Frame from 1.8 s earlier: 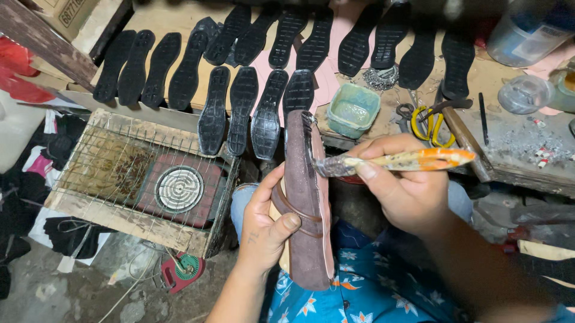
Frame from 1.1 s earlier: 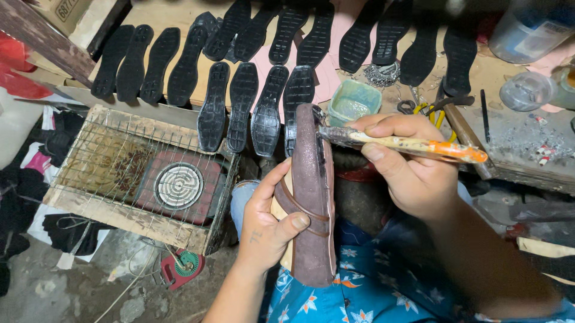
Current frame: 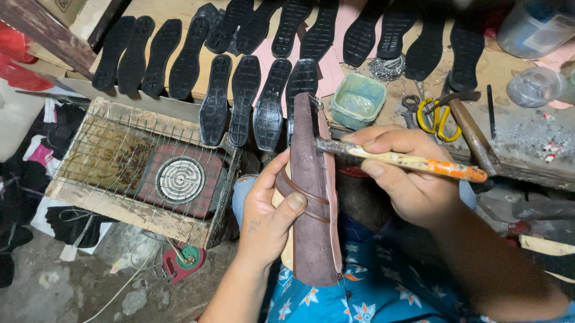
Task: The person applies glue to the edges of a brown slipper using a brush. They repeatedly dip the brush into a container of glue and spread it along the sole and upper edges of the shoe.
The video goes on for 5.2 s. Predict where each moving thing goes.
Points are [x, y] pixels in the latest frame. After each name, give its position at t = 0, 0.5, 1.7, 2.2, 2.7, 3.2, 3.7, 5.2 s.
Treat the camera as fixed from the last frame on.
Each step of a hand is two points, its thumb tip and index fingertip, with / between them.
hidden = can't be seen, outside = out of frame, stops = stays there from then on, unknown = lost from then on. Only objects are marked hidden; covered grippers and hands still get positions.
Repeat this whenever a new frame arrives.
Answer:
glue brush with orange-tipped handle: [402, 161] [408, 154] [394, 182] [397, 195] [399, 170] [396, 181] [399, 186] [400, 198]
left hand: [304, 198]/[294, 152] [305, 202]/[296, 156] [294, 187]/[293, 154] [292, 185]/[291, 153] [300, 190]/[295, 155] [296, 187]/[295, 153] [294, 187]/[293, 153] [288, 181]/[294, 153]
right hand: [370, 167]/[371, 151] [379, 160]/[383, 145] [365, 189]/[364, 174] [369, 200]/[369, 187] [371, 175]/[374, 158] [368, 188]/[367, 172] [370, 194]/[370, 179] [370, 201]/[371, 188]

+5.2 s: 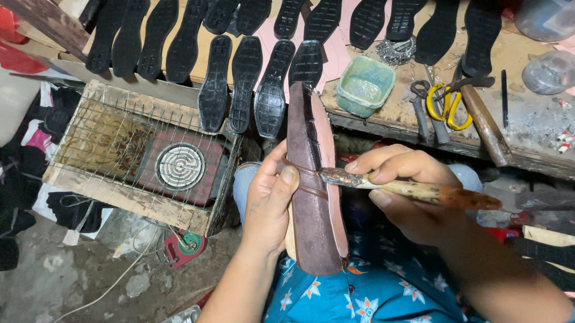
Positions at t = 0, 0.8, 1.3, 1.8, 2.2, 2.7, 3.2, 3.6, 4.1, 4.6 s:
brown slipper on a shoe last: [314, 179] [312, 177] [313, 176] [312, 189] [314, 188] [294, 189] [265, 198] [255, 191] [260, 201] [299, 158]
glue brush with orange-tipped handle: [409, 189] [405, 195] [414, 190] [436, 173] [415, 192] [374, 165] [380, 66] [378, 68] [433, 68] [428, 165]
left hand: [291, 170]/[297, 141] [283, 160]/[292, 139] [288, 163]/[294, 138] [290, 195]/[307, 148] [293, 198]/[308, 149] [256, 176]/[293, 154] [235, 194]/[259, 187] [240, 232]/[222, 188] [257, 238]/[237, 198] [311, 216]/[271, 179]
right hand: [376, 192]/[378, 178] [371, 199]/[374, 183] [380, 202]/[379, 181] [383, 178]/[393, 158] [380, 186]/[384, 170] [356, 178]/[355, 166] [363, 75]/[371, 63] [364, 75]/[369, 67] [426, 65]/[418, 67] [395, 174]/[402, 155]

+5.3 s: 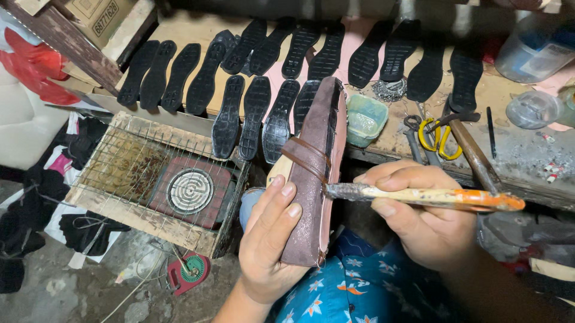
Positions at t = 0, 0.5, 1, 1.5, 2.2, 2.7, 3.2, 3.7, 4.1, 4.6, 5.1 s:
brown slipper on a shoe last: [313, 172] [309, 169] [305, 164] [305, 168] [289, 172] [277, 175] [284, 168] [307, 156] stops
glue brush with orange-tipped handle: [424, 196] [411, 228] [401, 226] [415, 231] [415, 99] [372, 110] [417, 109] [397, 178] [406, 204] [407, 205] [406, 240]
left hand: [326, 236]/[296, 206] [326, 236]/[296, 204] [321, 233]/[296, 201] [321, 230]/[293, 201] [305, 229]/[267, 198] [293, 227]/[254, 196] [300, 221]/[260, 189] [325, 212]/[290, 183] [326, 216]/[293, 188] [327, 218]/[297, 190] [329, 223]/[294, 187]
right hand: [382, 204]/[387, 185] [369, 220]/[378, 196] [360, 222]/[369, 199] [373, 233]/[377, 209] [395, 99]/[397, 95] [362, 115]/[374, 110] [405, 108]/[402, 109] [380, 186]/[386, 170] [380, 204]/[387, 186] [381, 210]/[386, 192] [374, 245]/[380, 221]

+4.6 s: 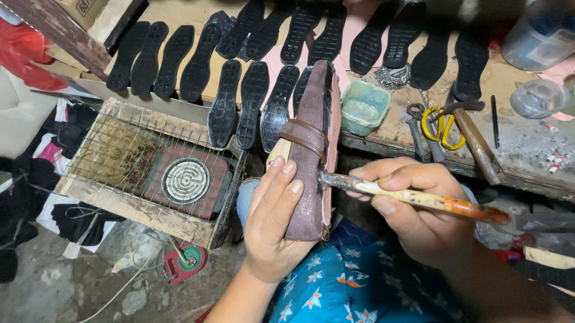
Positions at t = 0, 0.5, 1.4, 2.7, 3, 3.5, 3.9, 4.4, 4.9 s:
brown slipper on a shoe last: [312, 152] [309, 150] [314, 151] [312, 152] [311, 154] [316, 164] [321, 165] [319, 164] [319, 169]
glue brush with orange-tipped handle: [413, 197] [412, 233] [419, 217] [414, 227] [412, 233] [414, 238] [421, 210] [415, 221] [413, 230]
left hand: [329, 210]/[299, 182] [331, 214]/[296, 179] [333, 211]/[303, 176] [331, 211]/[302, 172] [331, 211]/[301, 169] [329, 214]/[299, 167] [333, 210]/[308, 169] stops
right hand: [385, 202]/[391, 184] [379, 238]/[386, 213] [384, 219]/[392, 199] [377, 229]/[389, 208] [378, 238]/[387, 213] [379, 240]/[389, 222] [387, 212]/[395, 193] [379, 224]/[387, 205] [381, 237]/[385, 214]

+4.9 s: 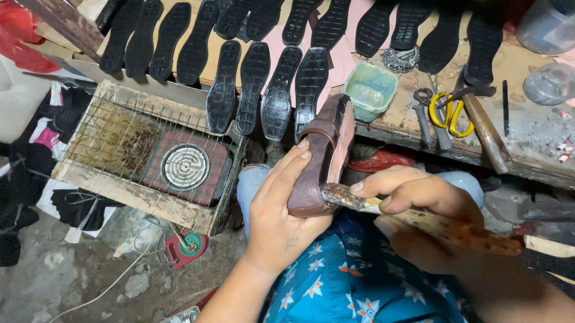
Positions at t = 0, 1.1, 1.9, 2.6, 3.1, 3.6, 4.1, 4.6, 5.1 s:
brown slipper on a shoe last: [323, 156] [329, 177] [334, 190] [333, 193] [335, 198] [336, 198] [331, 190] [332, 188] [345, 201]
glue brush with orange-tipped handle: [420, 220] [426, 209] [436, 201] [422, 210] [429, 209] [420, 212] [438, 169] [408, 165] [434, 148]
left hand: [337, 202]/[308, 152] [343, 216]/[316, 161] [340, 219]/[315, 168] [339, 220]/[319, 170] [338, 221]/[321, 174] [338, 221]/[322, 176] [328, 222]/[299, 171] [331, 222]/[304, 165] [329, 214]/[310, 160]
right hand: [385, 227]/[391, 204] [387, 209]/[397, 195] [398, 205]/[408, 188] [388, 214]/[394, 197] [399, 219]/[401, 202] [393, 216]/[394, 201] [409, 174]/[418, 160] [389, 175]/[392, 158] [386, 168]/[392, 147]

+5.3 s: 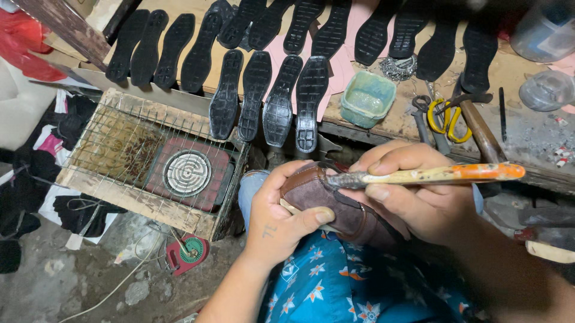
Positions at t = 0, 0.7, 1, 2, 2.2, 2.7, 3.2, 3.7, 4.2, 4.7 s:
brown slipper on a shoe last: [346, 206] [348, 210] [348, 210] [351, 216] [351, 216] [352, 218] [356, 221] [367, 215] [323, 218] [296, 201]
glue brush with orange-tipped handle: [425, 176] [429, 176] [419, 168] [425, 180] [420, 178] [416, 180] [417, 179] [356, 121] [341, 118] [388, 116]
left hand: [328, 216]/[312, 166] [329, 213]/[316, 170] [332, 216]/[320, 170] [327, 210]/[316, 171] [328, 210]/[316, 169] [327, 206]/[319, 169] [319, 200]/[315, 169] [300, 172]/[325, 166] [296, 179]/[319, 177] [268, 177]/[297, 161]
right hand: [380, 187]/[379, 170] [382, 189]/[381, 175] [378, 182]/[377, 165] [381, 189]/[378, 176] [379, 186]/[375, 170] [377, 189]/[374, 175] [379, 191]/[374, 179] [339, 147]/[339, 139] [326, 138]/[326, 132] [360, 127]/[363, 118]

